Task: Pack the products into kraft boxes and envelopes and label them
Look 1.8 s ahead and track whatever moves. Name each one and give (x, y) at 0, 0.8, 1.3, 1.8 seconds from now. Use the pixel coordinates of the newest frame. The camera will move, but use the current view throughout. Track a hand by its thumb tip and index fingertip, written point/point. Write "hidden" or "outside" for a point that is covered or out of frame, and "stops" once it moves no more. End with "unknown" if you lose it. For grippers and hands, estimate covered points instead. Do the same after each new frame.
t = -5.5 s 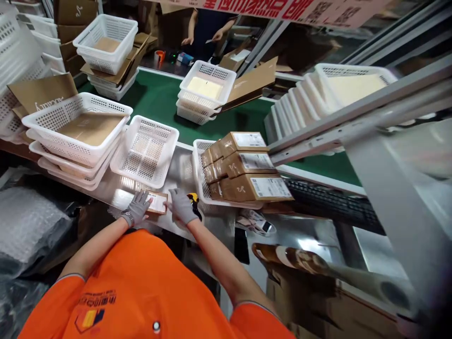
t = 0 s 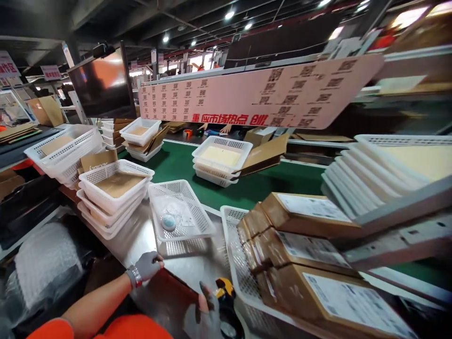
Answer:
small kraft box: (173, 294) (175, 282) (177, 282) (170, 277)
left hand: (162, 262)/(163, 262) (181, 263)/(170, 237) (181, 265)/(178, 262) (161, 265)/(161, 257)

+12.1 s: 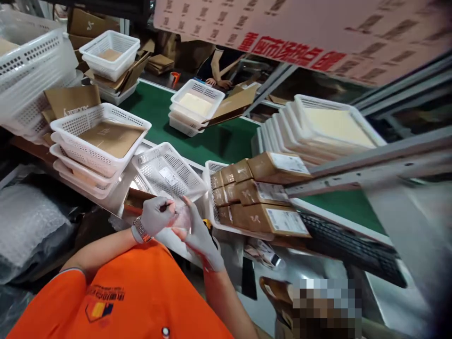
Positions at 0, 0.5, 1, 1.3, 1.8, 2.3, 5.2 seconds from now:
small kraft box: (136, 202) (136, 202) (142, 206) (144, 205) (146, 208) (144, 211) (145, 214)
yellow tape dispenser: (209, 231) (209, 231) (209, 231) (209, 231) (209, 231) (209, 231) (164, 226)
round product in clear bubble bag: (177, 216) (139, 207) (139, 208) hidden hidden hidden hidden
left hand: (174, 206)/(176, 211) (140, 207)/(140, 202) (133, 207)/(134, 202) (142, 223)/(141, 206) (141, 215)/(139, 205) (146, 207)/(141, 199) (138, 204)/(135, 208)
right hand: (172, 219)/(179, 196) (143, 207)/(139, 199) (143, 214)/(143, 216) (140, 211)/(135, 211) (148, 216)/(153, 201) (153, 220)/(147, 213) (165, 236)/(166, 224)

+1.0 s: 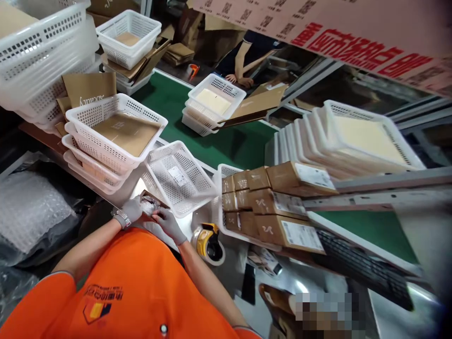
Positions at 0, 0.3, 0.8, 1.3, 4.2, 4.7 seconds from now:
small kraft box: (150, 204) (153, 203) (155, 207) (152, 210) (153, 212) (159, 218)
yellow tape dispenser: (208, 243) (208, 243) (208, 243) (208, 243) (173, 228) (192, 252)
left hand: (142, 205)/(143, 200) (151, 222)/(149, 204) (149, 214)/(148, 203) (155, 207)/(150, 197) (146, 202)/(143, 205) (154, 204)/(149, 211)
right hand: (153, 214)/(152, 215) (149, 209)/(144, 209) (157, 216)/(163, 201) (162, 220)/(155, 213) (174, 239)/(175, 226) (193, 262)/(189, 243)

